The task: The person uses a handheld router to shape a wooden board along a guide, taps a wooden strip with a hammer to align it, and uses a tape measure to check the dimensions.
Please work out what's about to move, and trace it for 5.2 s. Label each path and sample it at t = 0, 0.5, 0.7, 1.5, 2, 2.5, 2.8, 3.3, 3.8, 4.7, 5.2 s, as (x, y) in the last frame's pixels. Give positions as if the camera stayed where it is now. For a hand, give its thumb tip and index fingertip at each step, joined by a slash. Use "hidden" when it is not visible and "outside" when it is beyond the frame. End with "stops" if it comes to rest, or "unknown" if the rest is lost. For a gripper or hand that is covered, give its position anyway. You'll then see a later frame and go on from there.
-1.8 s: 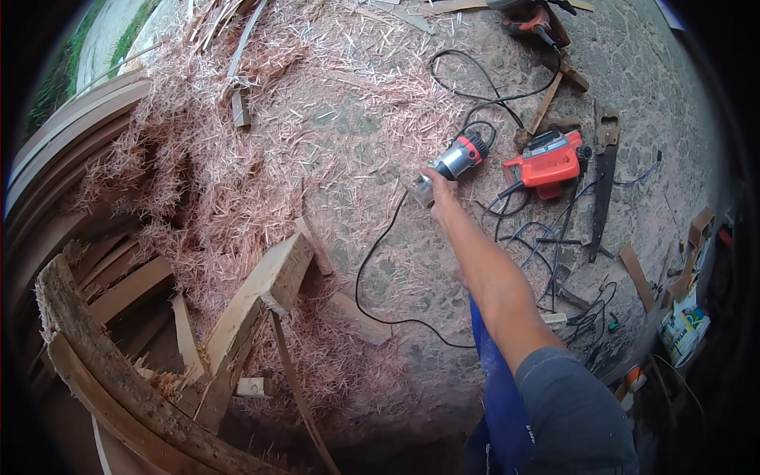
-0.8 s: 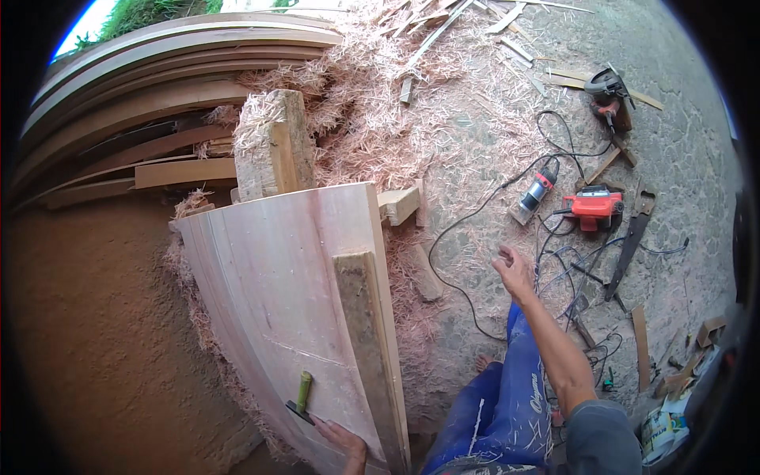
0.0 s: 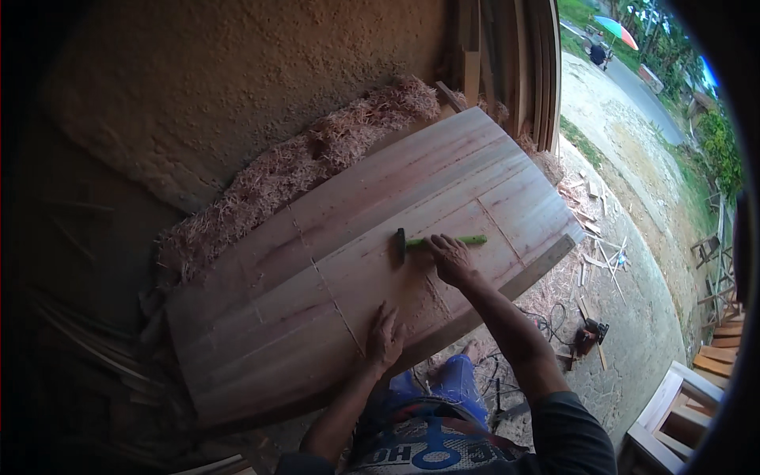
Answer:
green-handled hammer: (427, 243) (423, 328) (434, 336) (452, 321) (463, 315) (460, 314) (391, 335) (377, 348) (366, 347) (280, 351) (296, 346)
long wooden guide strip: (433, 341) (356, 382) (354, 383) (341, 387) (352, 383) (326, 398) (319, 406) (382, 380) hidden hidden (297, 353)
left hand: (398, 327)/(390, 309) (298, 404)/(284, 418) (310, 394)/(308, 406) (313, 389)/(311, 410) (314, 386)/(314, 414) (279, 412)/(294, 420) (226, 444)/(234, 442) (193, 387)/(200, 381) unknown
right hand: (437, 256)/(426, 238) (438, 320)/(432, 315) (453, 344)/(436, 329) (476, 321)/(458, 308) (484, 316)/(468, 301) (476, 310)/(465, 306) (401, 343)/(393, 328) (388, 357)/(377, 336) (374, 354)/(364, 335) (268, 356)/(254, 346) (293, 355)/(284, 347)

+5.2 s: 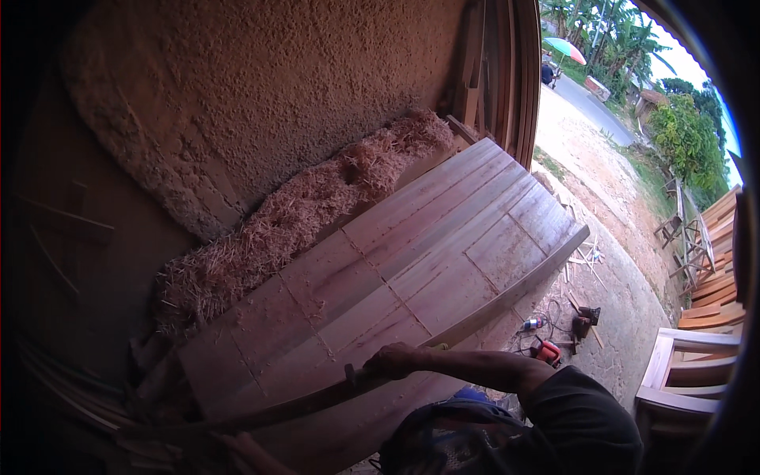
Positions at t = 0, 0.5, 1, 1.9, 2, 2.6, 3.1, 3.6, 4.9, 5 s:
green-handled hammer: (378, 368) (397, 372) (317, 390) (401, 344) (469, 319) (535, 264) (519, 287) (450, 260) (354, 315) (352, 321)
long wooden guide strip: (380, 374) (359, 354) (293, 387) (378, 342) (395, 334) (426, 311) (455, 303) (413, 275) (256, 267) (256, 267)
left hand: (201, 419)/(205, 412) (215, 396)/(218, 387) (230, 401)/(238, 388) (224, 393)/(232, 388) (222, 391)/(229, 386) (219, 388)/(225, 381) (239, 385)/(243, 380) (260, 370)/(256, 364) (291, 379)/(266, 377) (292, 384)/(266, 382)
right hand: (381, 376)/(366, 371) (394, 372)/(382, 352) (345, 396)/(323, 371) (408, 361)/(408, 332) (463, 336)/(472, 308) (533, 281)/(536, 253) (499, 284)/(509, 270) (431, 258)/(437, 245) (369, 328)/(362, 312) (367, 335)/(361, 318)

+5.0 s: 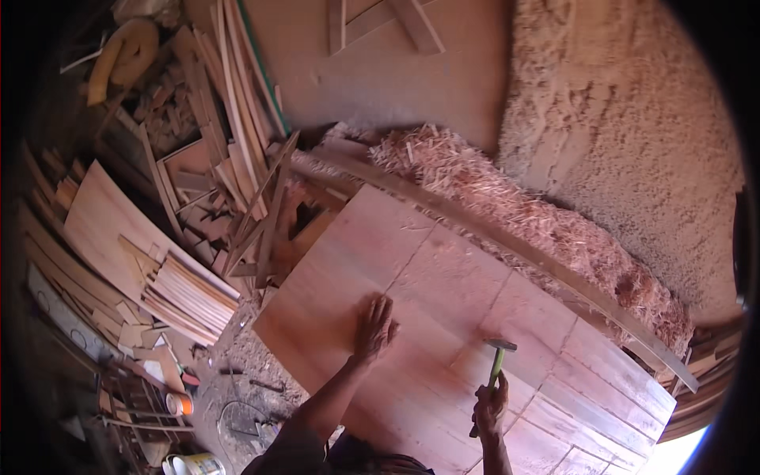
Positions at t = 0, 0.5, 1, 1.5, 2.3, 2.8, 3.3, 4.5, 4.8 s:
green-handled hammer: (495, 372) (483, 472) (422, 468) (440, 450) hidden hidden (472, 440) stops
large wooden door panel: (457, 344) (457, 344) (457, 344) (457, 344) (457, 344) (520, 413) (545, 436) (604, 296) (600, 301)
left hand: (399, 325)/(389, 300) (400, 335)/(400, 310) (400, 424)/(427, 398) (390, 439)/(421, 424) (383, 440)/(408, 427) (356, 427)/(384, 419) (340, 423)/(395, 431) (445, 268)/(456, 271) (486, 260)/(499, 263)
right hand: (483, 388)/(498, 372) (467, 470)/(477, 470) (419, 472)/(422, 472) (442, 454)/(445, 452) outside outside outside unknown

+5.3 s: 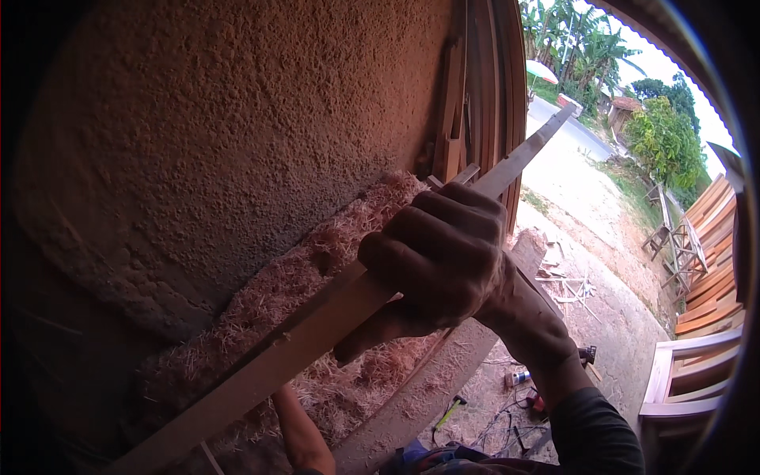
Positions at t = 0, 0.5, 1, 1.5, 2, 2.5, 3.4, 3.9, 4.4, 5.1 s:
large wooden door panel: (332, 321) (300, 316) (321, 391) (325, 407) (328, 412) (437, 339) stops
left hand: (242, 336)/(251, 324) (303, 442)/(306, 427) outside outside outside outside (442, 355)/(429, 333) (441, 395)/(427, 374) (446, 402)/(435, 382) (429, 398)/(418, 383)
right hand: (344, 340)/(385, 253) (249, 222)/(325, 161) (289, 270)/(313, 253) (318, 311)/(338, 304) (323, 317)/(325, 308) (391, 389)/(388, 363) (457, 434)/(469, 412) outside outside outside

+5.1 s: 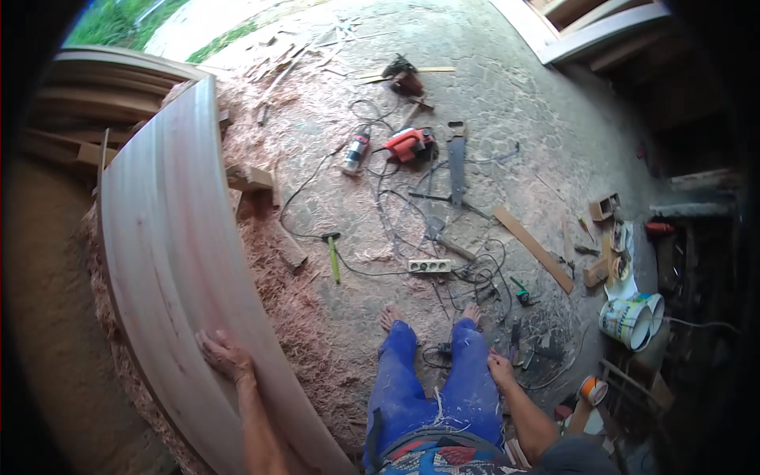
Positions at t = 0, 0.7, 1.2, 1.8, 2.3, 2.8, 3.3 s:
green tape measure: (522, 294) (523, 297) (500, 306) (413, 332) (295, 419) (306, 432) (291, 407)
dark pencil: hidden (535, 305) (524, 300) (463, 334) (252, 402) (216, 378) (190, 270)
left hand: (220, 332)/(203, 331) (210, 298)/(198, 300) (179, 319)/(169, 321) (402, 354)/(377, 329) (292, 388)/(279, 370) (302, 402)/(294, 388) (293, 371)/(300, 369)
right hand: (492, 359)/(491, 356) (517, 306)/(524, 300) (517, 303)/(520, 304) (409, 312)/(406, 306) (285, 407)/(281, 393) (237, 380)/(242, 348) (203, 276)/(220, 280)

